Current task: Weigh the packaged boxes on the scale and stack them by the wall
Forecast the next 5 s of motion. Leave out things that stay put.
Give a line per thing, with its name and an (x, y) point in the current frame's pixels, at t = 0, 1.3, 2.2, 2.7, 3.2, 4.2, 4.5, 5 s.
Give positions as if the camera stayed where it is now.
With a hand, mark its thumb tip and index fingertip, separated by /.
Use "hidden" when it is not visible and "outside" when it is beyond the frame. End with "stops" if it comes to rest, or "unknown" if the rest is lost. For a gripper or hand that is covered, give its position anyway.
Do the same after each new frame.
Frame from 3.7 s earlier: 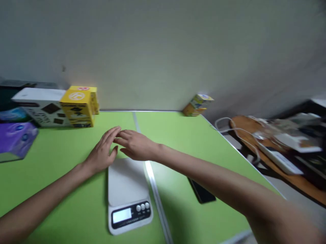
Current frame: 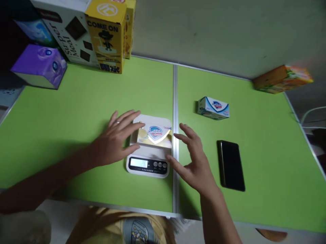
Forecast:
yellow Safeguard soap box: (154, 135) (75, 66) stops
white and blue Safeguard soap box: (214, 108) (214, 108) (214, 108) (217, 106) (212, 111) (157, 131) (157, 131) (117, 93)
left hand: (137, 144)/(143, 126) (84, 90)/(81, 74) (123, 104)/(130, 91) (207, 111)/(214, 101) (202, 115)/(210, 104) (136, 136)/(142, 104) (143, 139)/(153, 113) (112, 107)/(118, 86)
right hand: (167, 154)/(171, 135) (85, 76)/(83, 71) (128, 100)/(120, 98) (228, 113)/(227, 104) (221, 123)/(226, 112) (187, 137)/(188, 121) (174, 145)/(175, 129) (129, 108)/(134, 100)

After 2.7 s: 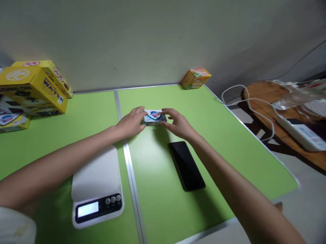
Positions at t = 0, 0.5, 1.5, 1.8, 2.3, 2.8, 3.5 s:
white and blue Safeguard soap box: (155, 117) (146, 125) (89, 168) (89, 168) (39, 147) outside outside
left hand: (143, 126)/(147, 116) (135, 133)/(139, 122) (68, 182)/(72, 146) (80, 181)/(86, 150) (44, 159)/(41, 139) (37, 139)/(13, 128) (40, 137)/(23, 127)
right hand: (161, 122)/(158, 115) (152, 135)/(152, 125) (115, 165)/(114, 148) (112, 175)/(111, 157) (59, 154)/(62, 146) (18, 128)/(12, 125) (22, 128)/(14, 125)

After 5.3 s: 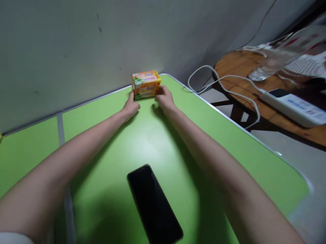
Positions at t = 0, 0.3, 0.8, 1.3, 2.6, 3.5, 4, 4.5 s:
orange laundry soap pack: (146, 84) (113, 125) outside outside outside outside outside outside
left hand: (139, 107)/(137, 89) (111, 145)/(110, 118) outside outside outside outside outside outside
right hand: (154, 98)/(152, 86) (133, 130)/(126, 119) outside outside outside outside outside outside

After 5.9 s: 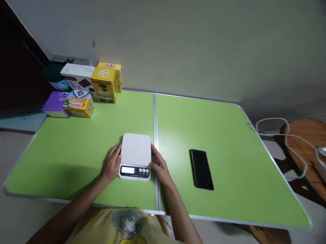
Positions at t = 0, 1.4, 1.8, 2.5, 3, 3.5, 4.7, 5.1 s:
orange laundry soap pack: (78, 106) (78, 103) (82, 110) (135, 140) (135, 139) (134, 139) (218, 93) (212, 91)
left hand: (120, 155)/(122, 143) (79, 114)/(81, 102) (77, 117)/(79, 102) (125, 147)/(130, 130) (119, 149)/(121, 121) (122, 148)/(124, 129) (209, 102)/(209, 92) (204, 97)/(201, 88)
right hand: (150, 165)/(151, 144) (83, 112)/(89, 96) (84, 117)/(88, 103) (144, 150)/(143, 132) (157, 155)/(160, 126) (145, 154)/(147, 128) (221, 101)/(223, 93) (214, 99)/(217, 92)

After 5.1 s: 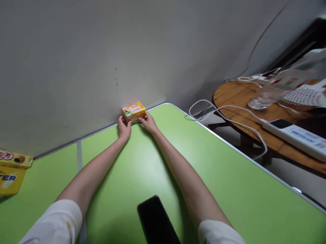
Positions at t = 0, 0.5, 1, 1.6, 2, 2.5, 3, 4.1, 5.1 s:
tall yellow COME ON box: (9, 182) (9, 182) (9, 182) outside (3, 184) outside outside outside hidden
left hand: (131, 122)/(124, 115) (131, 121)/(126, 117) (95, 189)/(98, 178) outside outside outside outside outside (134, 125)/(126, 116)
right hand: (139, 119)/(139, 111) (139, 118)/(139, 111) (100, 176)/(102, 171) outside outside outside unknown

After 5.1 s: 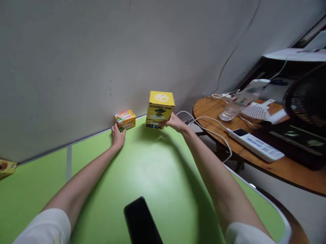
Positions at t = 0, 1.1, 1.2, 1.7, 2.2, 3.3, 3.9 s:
orange laundry soap pack: (125, 121) (135, 116) (135, 120) stops
left hand: (125, 130)/(117, 122) (132, 127)/(126, 119) (130, 134)/(126, 126) (14, 242)/(38, 212) outside outside outside

